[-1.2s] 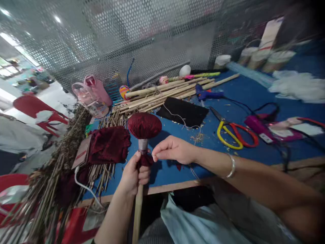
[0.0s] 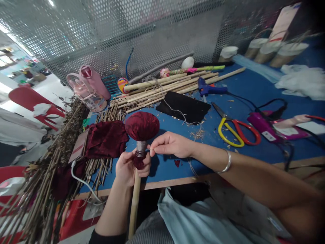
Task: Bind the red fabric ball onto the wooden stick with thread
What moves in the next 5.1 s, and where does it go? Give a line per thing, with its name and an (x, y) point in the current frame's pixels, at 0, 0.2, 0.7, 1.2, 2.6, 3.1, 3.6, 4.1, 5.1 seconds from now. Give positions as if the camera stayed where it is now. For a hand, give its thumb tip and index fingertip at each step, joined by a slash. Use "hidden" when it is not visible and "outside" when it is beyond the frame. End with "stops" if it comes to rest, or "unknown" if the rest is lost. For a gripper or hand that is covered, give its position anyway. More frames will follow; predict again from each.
wooden stick with red fabric ball: (141, 144) (135, 147) (133, 145) (143, 143) (141, 161) (146, 168) (151, 179) (153, 178) (147, 172)
thin pale thread: (191, 164) (190, 164) (192, 165) (190, 167) (178, 204) (179, 196) (179, 199) (183, 185) (180, 184)
left hand: (133, 151)/(147, 151) (134, 164)/(144, 149) (132, 157)/(145, 144) (144, 152)/(143, 151) (142, 171)/(145, 173) (146, 174)/(150, 177) (151, 177)/(154, 183) (153, 181)/(160, 177) (145, 182)/(151, 178)
right hand: (153, 151)/(152, 156) (154, 152)/(153, 158) (152, 154)/(149, 159) (151, 157)/(149, 161) (142, 183)/(147, 181) (134, 163)/(145, 165) (131, 177)/(144, 175) (137, 165)/(141, 165) (159, 173)/(157, 176)

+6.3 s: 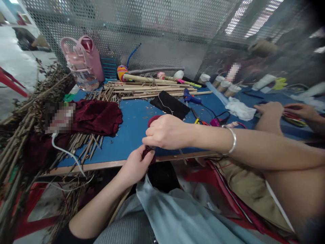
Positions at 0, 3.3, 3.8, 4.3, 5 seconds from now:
wooden stick with red fabric ball: (150, 150) hidden hidden (133, 134) (136, 146)
thin pale thread: (181, 153) (182, 120) (192, 40) (181, 90) (171, 133)
right hand: (150, 139)/(154, 142) (160, 74)/(161, 80) unknown

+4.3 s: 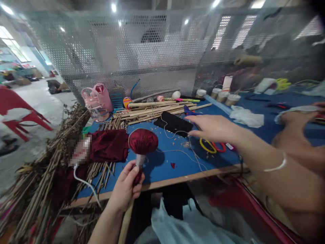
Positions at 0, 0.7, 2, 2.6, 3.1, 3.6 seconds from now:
wooden stick with red fabric ball: (140, 159) (145, 171) (144, 152) (155, 163) (159, 171) (140, 162)
thin pale thread: (175, 117) (175, 154) (183, 140) (191, 154) (183, 136) (178, 165)
left hand: (138, 165)/(139, 163) (142, 177)/(146, 173) (145, 158)/(142, 161) (153, 162)/(151, 171) (162, 167)/(160, 173) (139, 167)/(147, 175)

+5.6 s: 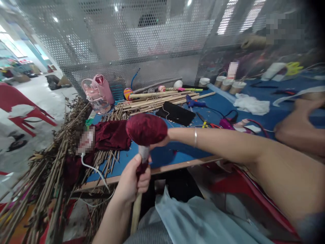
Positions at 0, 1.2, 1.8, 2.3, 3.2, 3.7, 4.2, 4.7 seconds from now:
wooden stick with red fabric ball: (144, 152) (147, 153) (153, 157) (149, 155) (154, 141) (157, 130) (159, 122) (160, 123)
thin pale thread: (175, 152) (176, 149) (181, 152) (173, 146) (186, 133) (176, 142) (180, 141) (181, 142)
left hand: (142, 155)/(150, 163) (145, 150)/(150, 154) (154, 154)/(156, 160) (151, 160)/(153, 163) (157, 148)/(153, 148) (154, 132)/(159, 138) (163, 129)/(162, 127) (166, 129)/(162, 127)
right hand: (144, 150)/(143, 153) (142, 141)/(148, 144) (148, 147)/(147, 147) (148, 148)/(148, 147) (160, 146)/(160, 150) (161, 133)/(161, 137) (164, 126)/(163, 131) (164, 127)/(165, 132)

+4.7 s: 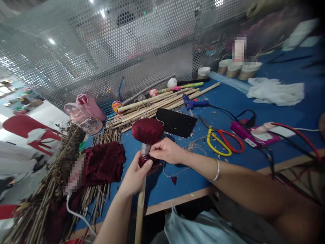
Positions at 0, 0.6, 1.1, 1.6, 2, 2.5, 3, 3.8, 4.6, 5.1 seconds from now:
wooden stick with red fabric ball: (146, 149) (143, 152) (140, 158) (148, 182) (152, 204) (134, 183) (140, 195) (131, 195) (143, 197) (143, 199)
thin pale thread: (174, 174) (171, 174) (185, 146) (177, 181) (207, 185) (177, 173) (172, 202) (177, 186) (187, 210) (181, 200)
left hand: (152, 159)/(150, 152) (150, 159)/(149, 156) (143, 165)/(143, 162) (152, 189)/(155, 192) (150, 221)/(155, 220) (131, 197)/(136, 199) (139, 198)/(145, 200) (133, 210)/(136, 216) (144, 199)/(149, 198) (143, 201)/(150, 200)
right hand: (151, 154)/(154, 160) (151, 161)/(150, 165) (146, 166)/(147, 169) (138, 175)/(143, 175) (143, 192)/(142, 186) (145, 213)/(149, 212) (130, 189)/(138, 189) (142, 189)/(144, 187) (130, 195)/(141, 194) (126, 193)/(131, 193)

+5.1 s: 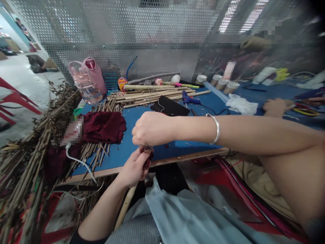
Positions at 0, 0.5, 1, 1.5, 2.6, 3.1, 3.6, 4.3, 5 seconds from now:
wooden stick with red fabric ball: (148, 149) (151, 149) (152, 149) (141, 144) (148, 149) (151, 157) (120, 118) (142, 104) (150, 110)
thin pale thread: (183, 143) (189, 138) (189, 139) hidden (171, 145) (180, 131) (167, 115) (183, 126) (184, 117)
left hand: (150, 148)/(152, 152) (152, 152)/(152, 159) (153, 154)/(153, 160) (144, 152)/(144, 158) (150, 152)/(150, 157) (152, 165)/(152, 165) (118, 119)/(126, 126) (142, 104)/(144, 112) (152, 114)/(150, 120)

